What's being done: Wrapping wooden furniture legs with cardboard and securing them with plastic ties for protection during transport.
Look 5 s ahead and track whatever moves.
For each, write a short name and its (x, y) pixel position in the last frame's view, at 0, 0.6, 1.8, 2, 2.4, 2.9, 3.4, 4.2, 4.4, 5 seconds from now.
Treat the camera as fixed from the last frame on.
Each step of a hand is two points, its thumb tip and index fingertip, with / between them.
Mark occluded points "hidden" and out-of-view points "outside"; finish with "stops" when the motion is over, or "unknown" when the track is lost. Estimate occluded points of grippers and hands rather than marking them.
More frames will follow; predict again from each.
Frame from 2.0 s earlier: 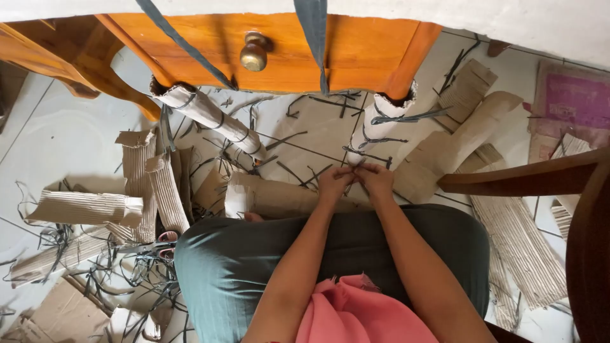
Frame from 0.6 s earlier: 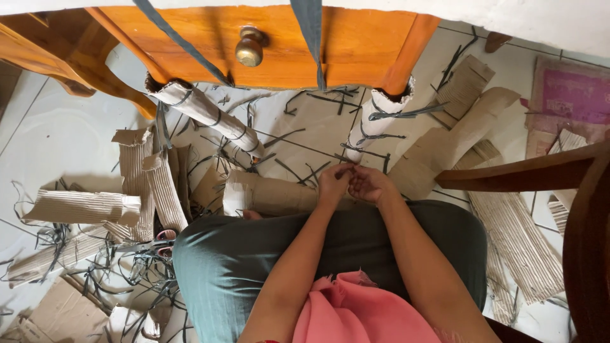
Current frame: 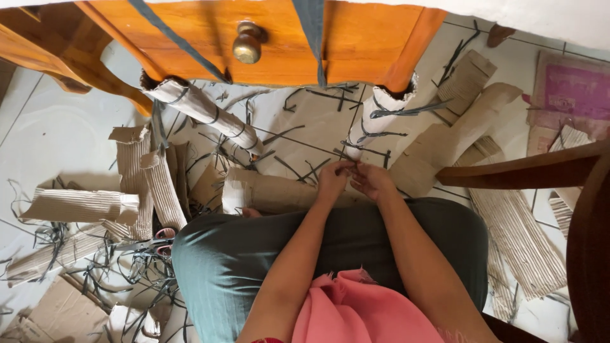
short black plastic tie: (350, 169) (352, 168) (352, 170) (351, 173) (354, 171) (356, 163) (359, 171) stops
left hand: (344, 168)/(351, 163) (344, 170)/(350, 164) (351, 169)/(356, 162) (349, 165)/(351, 161) (349, 165)/(347, 161) (345, 162)/(348, 159) (349, 170)/(352, 167) (359, 168)/(356, 164) stops
right hand: (359, 165)/(354, 165) (358, 165)/(356, 166) (358, 169)/(360, 168) (357, 169)/(356, 169) (363, 164)/(359, 164) (368, 159)/(367, 158) (370, 179)/(367, 180) (374, 184)/(370, 178) (365, 166)/(369, 159) (361, 161)/(359, 159)

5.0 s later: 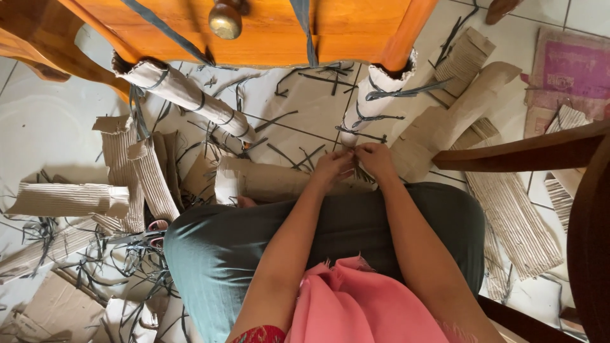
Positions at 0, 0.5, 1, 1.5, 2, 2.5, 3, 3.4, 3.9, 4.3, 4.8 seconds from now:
left hand: (354, 153)/(348, 153) (344, 154)/(344, 150) (337, 149)/(344, 158) (340, 147)/(346, 149) (342, 151)/(345, 155) (351, 152)/(349, 148) (357, 151)/(350, 149) (354, 152)/(351, 148) (353, 154)/(350, 149) stops
right hand: (357, 149)/(355, 148) (357, 150)/(357, 148) (364, 148)/(361, 147) (361, 149)/(361, 132) (363, 147)/(358, 147) (363, 156)/(360, 151) (350, 167)/(348, 167) (357, 156)/(358, 150) (357, 152)/(357, 148) (353, 152)/(355, 146) (356, 151)/(351, 148)

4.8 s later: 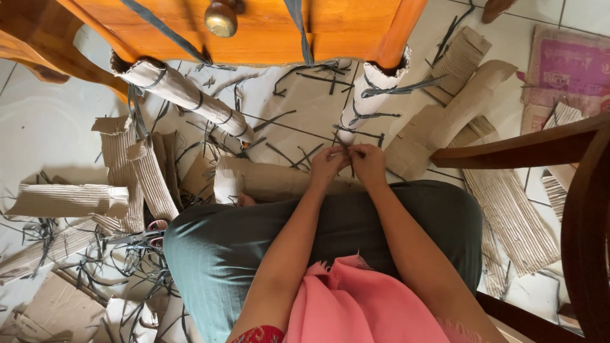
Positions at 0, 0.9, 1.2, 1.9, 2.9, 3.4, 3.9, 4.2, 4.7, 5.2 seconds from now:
short black plastic tie: (347, 152) (345, 148) (345, 148) (347, 144) (327, 156) (327, 156) (327, 156) hidden hidden hidden
long brown cardboard sheet: (273, 180) (273, 180) (273, 180) (273, 180) (258, 188) (255, 185) (253, 177) (236, 172) (282, 177) (282, 177)
bunch of black plastic ties: (302, 156) (302, 156) (302, 156) (302, 156) (290, 170) (320, 163) (363, 163) (344, 175) (224, 205) (119, 203)
left hand: (346, 155)/(345, 147) (341, 151)/(340, 149) (339, 150)/(340, 147) (330, 145)/(330, 143) (311, 224)/(313, 223) (307, 210)/(309, 204) (288, 175)/(292, 170) (280, 178)/(290, 170) (208, 240)/(212, 228) (136, 245)/(115, 237)
right hand: (355, 150)/(349, 147) (345, 155)/(347, 149) (357, 155)/(353, 151) (371, 141)/(370, 142) (296, 187)/(292, 167) (329, 159)/(331, 150) (367, 162)/(370, 154) (345, 169)/(347, 159) (240, 168)/(241, 174) (162, 196)/(179, 186)

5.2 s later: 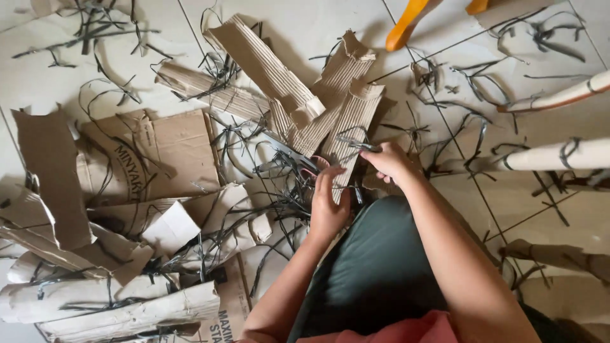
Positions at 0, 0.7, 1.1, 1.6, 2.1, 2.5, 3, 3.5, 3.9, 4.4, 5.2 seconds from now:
bunch of black plastic ties: (357, 143) (379, 127) (397, 133) (463, 147) outside outside outside outside outside outside outside
curled corrugated cardboard strip: (351, 129) (373, 142) (387, 140) (492, 121) outside outside outside outside outside stops
long corrugated cardboard strip: (327, 97) (344, 102) (359, 112) (444, 26) outside outside outside outside outside outside outside
left hand: (346, 191)/(344, 172) (342, 159)/(324, 141) (347, 163)/(334, 150) (388, 173)/(401, 155) (509, 338)/outside outside outside outside outside outside outside
right hand: (362, 155)/(373, 157) (374, 140)/(384, 141) (389, 158)/(391, 157) (451, 167)/(464, 166) (564, 315)/(606, 316) outside outside outside outside outside outside

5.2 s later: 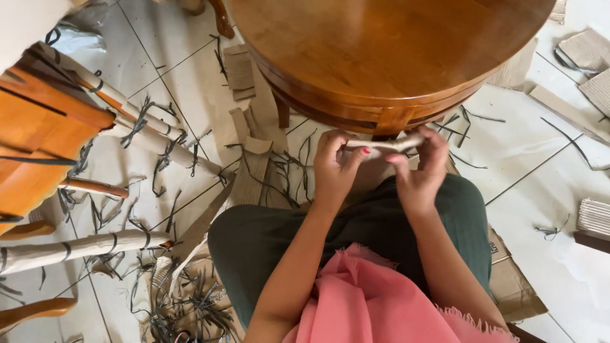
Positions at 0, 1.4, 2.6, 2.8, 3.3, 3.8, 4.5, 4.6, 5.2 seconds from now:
long corrugated cardboard strip: (376, 162) (333, 161) (329, 164) (331, 162) (332, 149) (336, 149) (334, 161) stops
dark grey plastic tie: hidden hidden (300, 167) (301, 171) (338, 168) (335, 165) (371, 149) stops
left hand: (369, 148)/(351, 145) (321, 140)/(313, 134) (303, 191)/(305, 190) (289, 172)/(298, 166) (331, 174)/(337, 174) (311, 162)/(312, 163) (281, 163)/(289, 159) (307, 168)/(299, 151) (328, 154)/(321, 148)
right hand: (390, 158)/(424, 131) (343, 155)/(375, 139) (338, 157)/(352, 166) (340, 155)/(353, 162) (341, 161)/(336, 155) (353, 160)/(355, 160) (368, 151)/(367, 151) (365, 153)/(365, 152) (378, 156)/(372, 150)

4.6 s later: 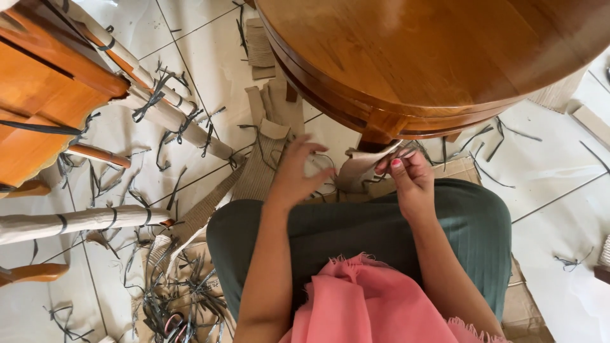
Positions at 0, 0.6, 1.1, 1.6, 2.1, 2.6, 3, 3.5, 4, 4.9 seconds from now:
long corrugated cardboard strip: (360, 167) (364, 164) (365, 164) (363, 164) (361, 162) (359, 161) (361, 162) (371, 156) (369, 154) (371, 150)
dark grey plastic tie: (404, 157) (403, 160) (429, 157) (425, 161) (386, 159) (387, 156) (365, 171) (346, 181) (378, 185) (380, 172)
left hand: (333, 169)/(326, 148) (358, 156)/(351, 149) (360, 156)/(347, 152) (359, 159)/(346, 152) (355, 154)/(343, 143) (359, 151)/(333, 119) (351, 150)/(351, 155) (365, 166)/(364, 168) (367, 165)/(372, 164) (372, 168)/(383, 161)
right hand: (398, 160)/(399, 159) (409, 165)/(404, 157) (432, 163)/(432, 160) (428, 165)/(433, 167) (383, 163)/(386, 167) (385, 161)/(392, 162) (381, 166)/(383, 170) (408, 159)/(406, 164) (388, 176)/(383, 180) (390, 173)/(390, 178)

